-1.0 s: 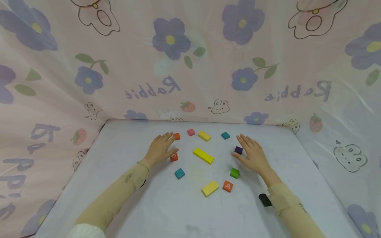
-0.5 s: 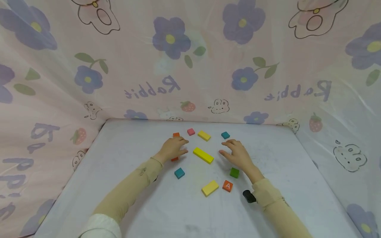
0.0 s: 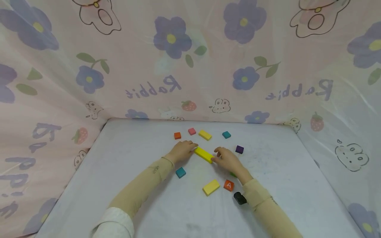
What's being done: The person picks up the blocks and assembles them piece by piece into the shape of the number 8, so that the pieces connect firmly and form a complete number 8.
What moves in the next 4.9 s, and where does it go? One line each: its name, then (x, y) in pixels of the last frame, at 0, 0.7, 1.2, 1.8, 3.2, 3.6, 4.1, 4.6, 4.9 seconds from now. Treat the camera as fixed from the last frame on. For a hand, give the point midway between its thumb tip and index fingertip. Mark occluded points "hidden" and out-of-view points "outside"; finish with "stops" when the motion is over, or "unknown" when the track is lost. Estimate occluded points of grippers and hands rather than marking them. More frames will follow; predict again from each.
purple square block: (239, 149) (239, 149) (239, 149) (239, 149) (239, 149) (239, 149) (232, 149) (223, 147) (220, 146)
right hand: (215, 157) (214, 161) (216, 159) (218, 153) (244, 147) (244, 149) (236, 149) (227, 147) (224, 147)

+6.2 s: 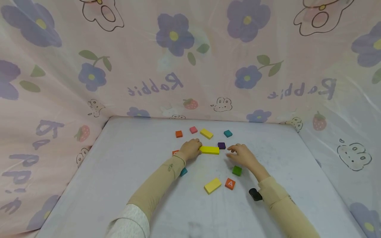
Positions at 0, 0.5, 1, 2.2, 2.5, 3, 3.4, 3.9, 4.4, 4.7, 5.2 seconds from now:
green square block: (237, 171) (237, 171) (237, 171) (228, 160) (225, 157) stops
left hand: (203, 150) (204, 150) (204, 150) (204, 150) (204, 150) (203, 150) (203, 150) (202, 150) (196, 154) (191, 162) (181, 173)
right hand: (229, 153) (238, 169) (241, 174) (232, 162) (229, 159) stops

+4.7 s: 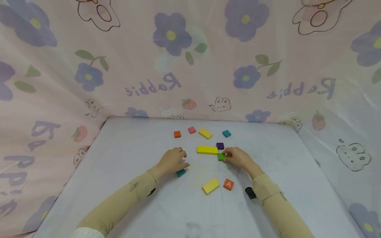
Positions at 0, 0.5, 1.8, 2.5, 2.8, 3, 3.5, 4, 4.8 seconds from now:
teal square block: (181, 173) (180, 170) (189, 161) (193, 156) stops
left hand: (189, 163) (179, 173) (188, 164) (192, 158) (193, 157) (193, 156) (192, 155) (193, 152) (178, 134)

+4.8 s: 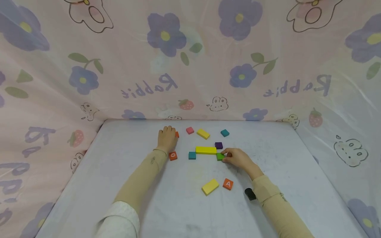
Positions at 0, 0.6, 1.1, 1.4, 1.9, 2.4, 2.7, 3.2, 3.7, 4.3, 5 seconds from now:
plain orange square block: (177, 135) (177, 135) (182, 137) (184, 138) (193, 142) stops
left hand: (176, 135) (176, 137) (181, 139) (183, 140) (193, 144) stops

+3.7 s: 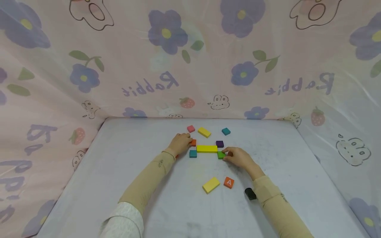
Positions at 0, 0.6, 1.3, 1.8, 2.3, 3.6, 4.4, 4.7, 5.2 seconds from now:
orange block with letter A: (229, 182) (229, 182) (229, 182) (229, 182) (229, 182) (222, 167) (219, 164) stops
left hand: (194, 144) (194, 144) (194, 144) (194, 144) (194, 144) (194, 143) (190, 138) (184, 141) (178, 148)
right hand: (225, 157) (224, 157) (225, 156) (228, 165) (230, 179) (225, 169) (222, 166) stops

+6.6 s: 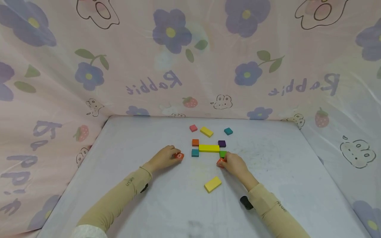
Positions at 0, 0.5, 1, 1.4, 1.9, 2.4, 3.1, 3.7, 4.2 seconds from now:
orange block with letter O: (180, 156) (182, 159) (192, 163) (197, 161) stops
left hand: (182, 158) (183, 160) (192, 166) (197, 165) stops
right hand: (224, 165) (224, 165) (224, 164) (224, 165) (224, 165) (224, 164) (224, 164) (216, 183) (215, 181)

